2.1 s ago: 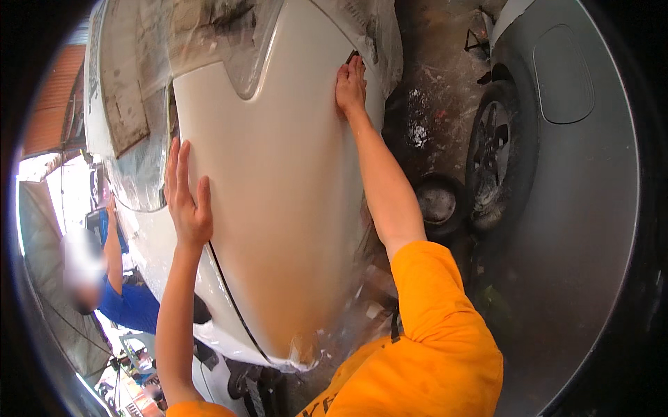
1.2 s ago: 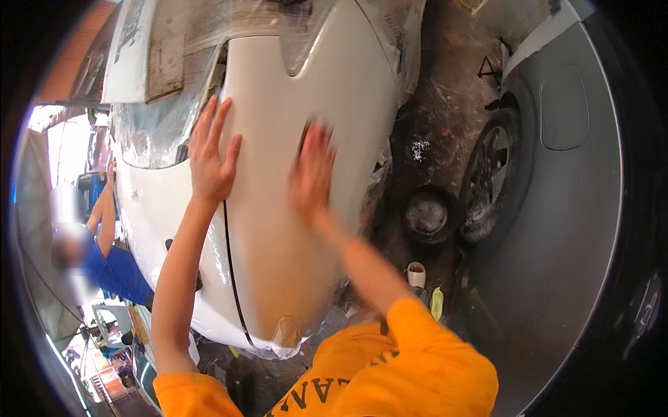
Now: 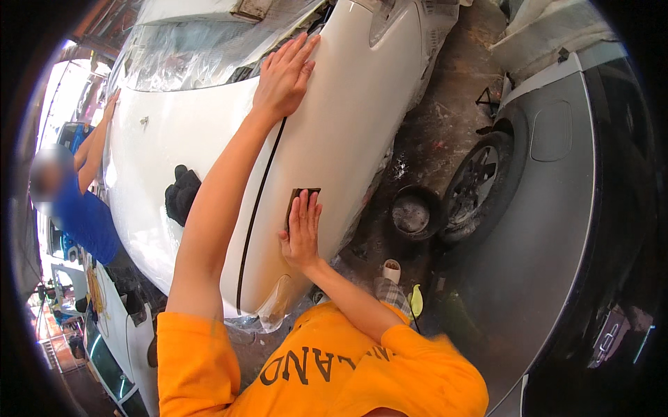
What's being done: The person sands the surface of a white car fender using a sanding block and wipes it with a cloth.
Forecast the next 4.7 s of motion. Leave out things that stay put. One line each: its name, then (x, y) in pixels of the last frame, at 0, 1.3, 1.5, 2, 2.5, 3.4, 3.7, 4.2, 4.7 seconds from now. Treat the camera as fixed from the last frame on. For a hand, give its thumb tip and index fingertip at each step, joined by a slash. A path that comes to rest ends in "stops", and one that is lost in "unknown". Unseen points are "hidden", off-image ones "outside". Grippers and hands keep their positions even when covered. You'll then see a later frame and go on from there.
dark sanding block: (303, 207) (337, 162) (287, 237) (307, 157) (352, 135) (341, 130) (313, 210) (335, 167) (350, 129)
left hand: (309, 61)/(315, 37) (317, 72)/(299, 31) (320, 71)/(300, 33) (322, 72)/(303, 34) (324, 69)/(306, 31) (326, 82)/(346, 63) (324, 86)/(346, 67) (320, 90)/(343, 70) (318, 93)/(339, 72)
right hand: (283, 210)/(303, 179) (304, 184)/(330, 161) (272, 236)/(291, 208) (283, 187)/(303, 155) (319, 156)/(347, 132) (315, 149)/(342, 122) (294, 199)/(319, 169) (318, 165)/(343, 140) (332, 128)/(359, 103)

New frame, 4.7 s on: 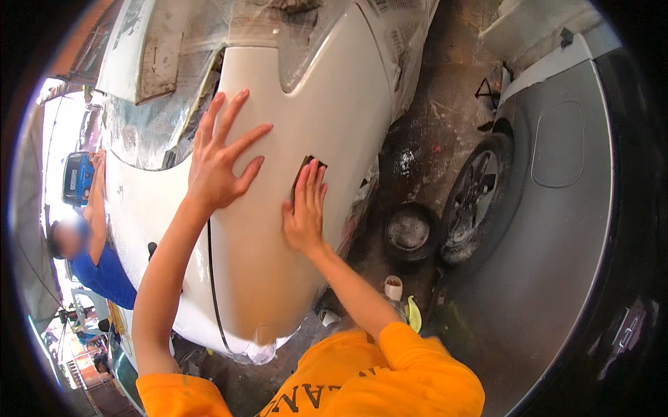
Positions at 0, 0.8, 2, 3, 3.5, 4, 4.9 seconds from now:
dark sanding block: (309, 177) (310, 137) (390, 66) (326, 207) (318, 254) (263, 295) (247, 295)
right hand: (290, 178)/(316, 144) (286, 162)/(312, 125) (365, 70)/(385, 66) (308, 215)/(332, 192) (304, 253)/(324, 233) (243, 294)/(253, 273) (240, 306)/(236, 284)

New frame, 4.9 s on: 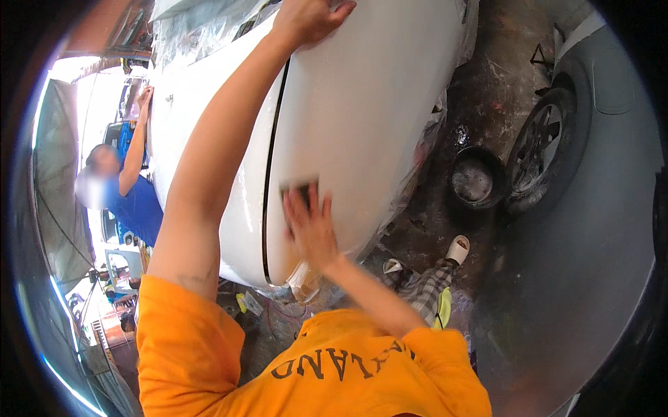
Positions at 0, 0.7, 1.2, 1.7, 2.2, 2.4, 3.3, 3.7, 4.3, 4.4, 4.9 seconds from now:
dark sanding block: (301, 203) (402, 90) (387, 67) (429, 208) (466, 130) (391, 91) (447, 19) (441, 15) (408, 90) (391, 127) (384, 162)
left hand: (349, 7)/outside (345, 1)/outside (333, 14)/outside (367, 98)/(382, 71) (363, 127)/(386, 103) outside outside outside outside outside outside
right hand: (288, 220)/(290, 184) (380, 109)/(403, 88) (359, 88)/(384, 67) (429, 203)/(430, 198) (459, 135)/(469, 121) (367, 109)/(391, 89) (418, 23)/(438, 18) (417, 20)/(441, 12) (389, 101)/(414, 82) (377, 123)/(402, 102) (365, 161)/(390, 140)

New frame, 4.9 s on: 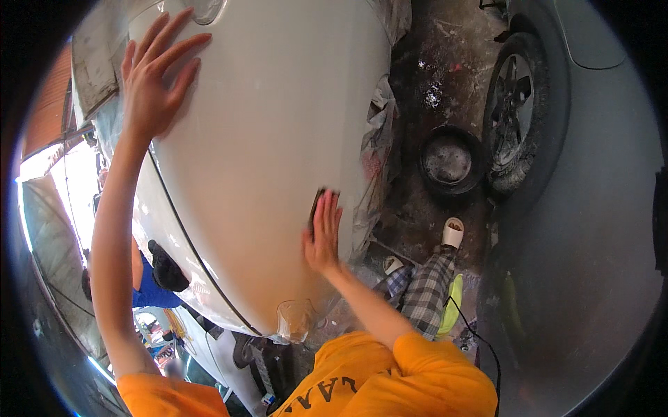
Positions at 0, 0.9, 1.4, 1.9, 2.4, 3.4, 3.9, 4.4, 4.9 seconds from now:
dark sanding block: (325, 208) (250, 274) (257, 270) (236, 234) (226, 222) (250, 259) (192, 163) (195, 158) (255, 266)
left hand: (189, 57)/(206, 37) (203, 51)/(213, 32) (207, 99)/(207, 70) (189, 218)/(170, 195) unknown
right hand: (306, 213)/(324, 182) (246, 282)/(230, 258) (258, 281)/(240, 260) (234, 260)/(220, 234) (229, 255)/(218, 229) (247, 268)/(237, 245) (204, 200)/(194, 160) (199, 187)/(185, 150) (253, 277)/(239, 261)

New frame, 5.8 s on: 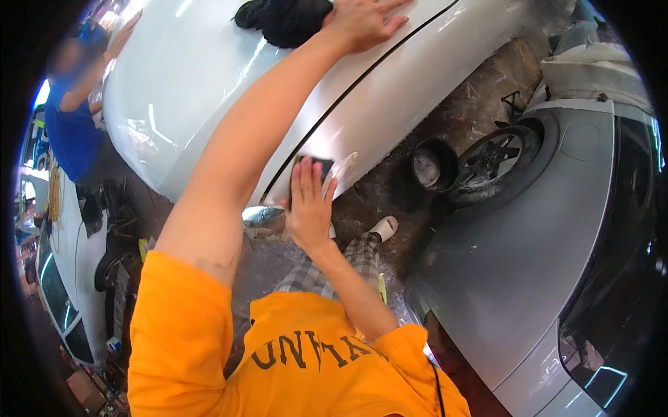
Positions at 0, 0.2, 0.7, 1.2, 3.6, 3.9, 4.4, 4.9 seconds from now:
dark sanding block: (312, 174) (404, 79) (309, 172) (351, 128) (426, 186) (459, 116) outside (415, 21)
black cloth: (284, 18) (284, 18) (284, 18) (280, 38) (428, 170) (453, 106) outside (411, 5)
left hand: (408, 17)/outside (409, 10)/outside (398, 18)/outside (310, 74)/(291, 48) (419, 20)/outside (408, 23)/(420, 5) (327, 7)/outside (333, 2)/outside
right hand: (308, 163)/(329, 128) (322, 147)/(351, 112) (292, 183)/(308, 147) (333, 144)/(359, 115) (430, 176)/(428, 177) (455, 101)/(452, 100) outside (385, 31)/(401, 4)

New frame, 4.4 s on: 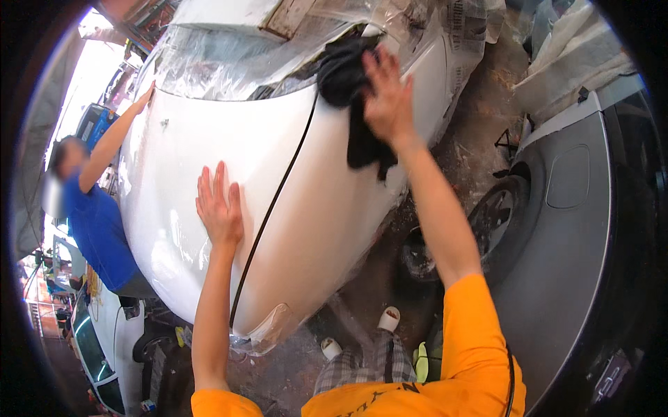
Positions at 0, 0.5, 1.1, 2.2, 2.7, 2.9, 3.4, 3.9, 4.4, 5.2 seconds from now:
dark sanding block: (383, 69) (316, 175) hidden (409, 326) (406, 319) (388, 316) (365, 326) (391, 324) (380, 310) (357, 218)
black cloth: (355, 94) (305, 158) (256, 315) (326, 87) (246, 207) (229, 272) (249, 171) (218, 171) stops
left hand: (235, 188)/(219, 167) (238, 180)/(222, 160) (243, 346)/(268, 340) (345, 72)/(324, 56) (245, 217)/(233, 203) (245, 285)/(222, 278) (254, 153)/(228, 144) (344, 181)/(362, 154) (312, 304)/(330, 287) (325, 189)/(346, 164)
right hand: (362, 93)/(362, 56) (293, 197)/(293, 164) (246, 318)/(245, 310) (419, 309)/(418, 306) (397, 317)/(412, 308) (381, 316)/(395, 309) (360, 326)/(368, 318) (390, 323)/(397, 316) (378, 306)/(383, 303) (338, 226)/(364, 209)

